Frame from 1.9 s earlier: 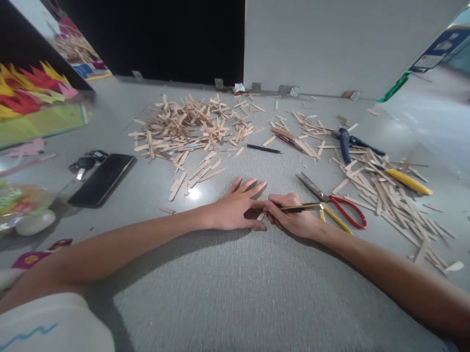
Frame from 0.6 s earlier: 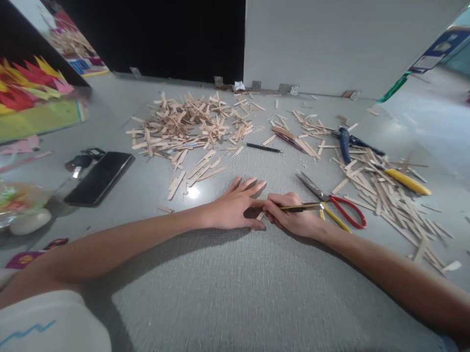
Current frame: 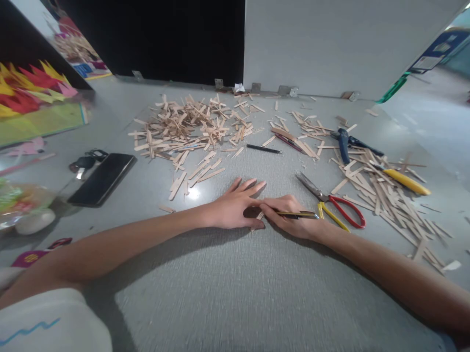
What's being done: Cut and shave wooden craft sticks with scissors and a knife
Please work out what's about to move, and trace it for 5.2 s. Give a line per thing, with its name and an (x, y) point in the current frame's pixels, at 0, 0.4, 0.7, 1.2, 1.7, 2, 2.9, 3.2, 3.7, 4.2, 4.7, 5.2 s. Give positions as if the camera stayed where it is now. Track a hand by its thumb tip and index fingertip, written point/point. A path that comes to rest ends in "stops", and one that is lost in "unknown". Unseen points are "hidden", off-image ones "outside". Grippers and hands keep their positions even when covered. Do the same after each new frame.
slim gold and black craft knife: (289, 214) (295, 214) (318, 191) (310, 195) (303, 198) (305, 213) (309, 224) (307, 227) (304, 224) (292, 213) stops
wooden craft stick with slot: (260, 216) (267, 211) (264, 202) (262, 184) (263, 186) (264, 189) (267, 198) (269, 205) (271, 205) (268, 197) (259, 216) (259, 216)
yellow utility knife: (404, 181) (404, 181) (404, 181) (404, 181) (404, 181) (404, 181) (404, 181) (404, 181) (404, 181) (404, 181) (398, 177) (415, 162)
left hand: (267, 229)/(265, 214) (263, 220)/(264, 216) (259, 206)/(260, 212) (259, 197)/(268, 196) (265, 202)/(269, 187) (268, 206)/(269, 189) (268, 212)/(273, 198) (267, 225)/(273, 201) (269, 222)/(273, 207) (267, 202)/(263, 211) (261, 225)/(260, 206) (263, 238)/(268, 208)
right hand: (260, 205)/(267, 220) (274, 197)/(268, 200) (316, 183)/(318, 171) (309, 203)/(301, 205) (306, 212)/(302, 198) (308, 219)/(303, 220) (312, 229)/(305, 227) (311, 231)/(302, 230) (303, 226)/(296, 222) (313, 209)/(303, 207) (387, 185)/(379, 188) (411, 168)/(403, 167)

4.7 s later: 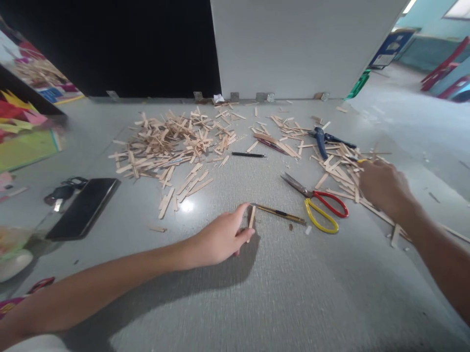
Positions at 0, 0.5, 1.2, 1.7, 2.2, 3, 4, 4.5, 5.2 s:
slim gold and black craft knife: (281, 214) (281, 214) (281, 214) (281, 214) (277, 211) (272, 195) (283, 208) (284, 210) (289, 209)
wooden craft stick with slot: (251, 222) (251, 222) (254, 227) (246, 230) (246, 227) (246, 227) (247, 223) (249, 225) (248, 216)
yellow utility knife: (369, 166) (380, 151) (299, 191) (309, 175) (302, 179) stops
left hand: (254, 230)/(252, 211) (258, 242)/(260, 212) (247, 214)/(247, 222) (246, 222)/(243, 231) (250, 203)/(256, 199) (259, 199)/(256, 205) (259, 241)/(245, 216) (251, 249)/(262, 229) (251, 221)/(240, 222)
right hand: (361, 174)/(356, 178) (378, 156)/(372, 156) (294, 191)/(285, 195) (309, 180)/(299, 183) (277, 215)/(282, 220) (259, 200)/(261, 190) (250, 213)/(263, 220) (251, 211)/(267, 223) (257, 201)/(271, 216)

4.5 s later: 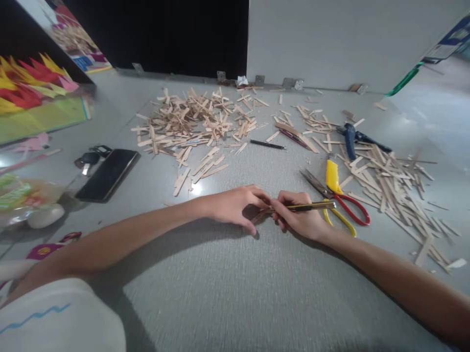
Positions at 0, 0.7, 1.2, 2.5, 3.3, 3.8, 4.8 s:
slim gold and black craft knife: (301, 207) (308, 207) (304, 207) (299, 209) (294, 213) (296, 217) (295, 212)
wooden craft stick with slot: (259, 216) (260, 207) (260, 207) (267, 211) (265, 214) stops
left hand: (258, 240)/(272, 222) (261, 213)/(250, 212) (264, 224)/(278, 200) (266, 228)/(277, 203) (272, 225)/(269, 211) (271, 225)/(272, 212) (272, 226)/(274, 209)
right hand: (265, 203)/(278, 217) (273, 193)/(284, 211) (269, 196)/(281, 216) (267, 200)/(278, 218) (265, 203)/(273, 220) (268, 205)/(268, 219) (264, 205)/(273, 220)

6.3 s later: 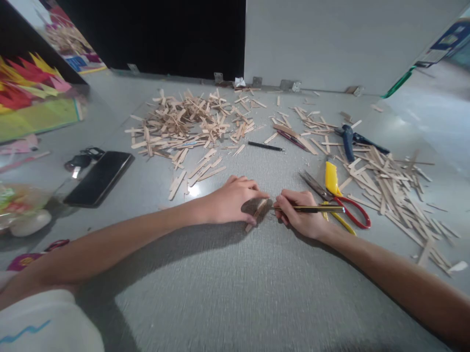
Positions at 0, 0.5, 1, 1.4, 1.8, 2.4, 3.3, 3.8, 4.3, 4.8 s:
slim gold and black craft knife: (308, 208) (300, 213) (301, 211) (301, 212) (299, 218) (302, 212) (298, 220) (301, 211) (299, 213) (297, 214)
left hand: (260, 227)/(266, 207) (263, 233)/(271, 213) (267, 235)/(275, 211) (268, 236)/(273, 212) stops
right hand: (271, 196)/(282, 217) (267, 205)/(277, 221) (267, 202)/(277, 219) (267, 203)/(277, 220) (269, 206)/(279, 221) (269, 204)/(279, 219) (266, 210)/(273, 223) (267, 203)/(279, 220) stops

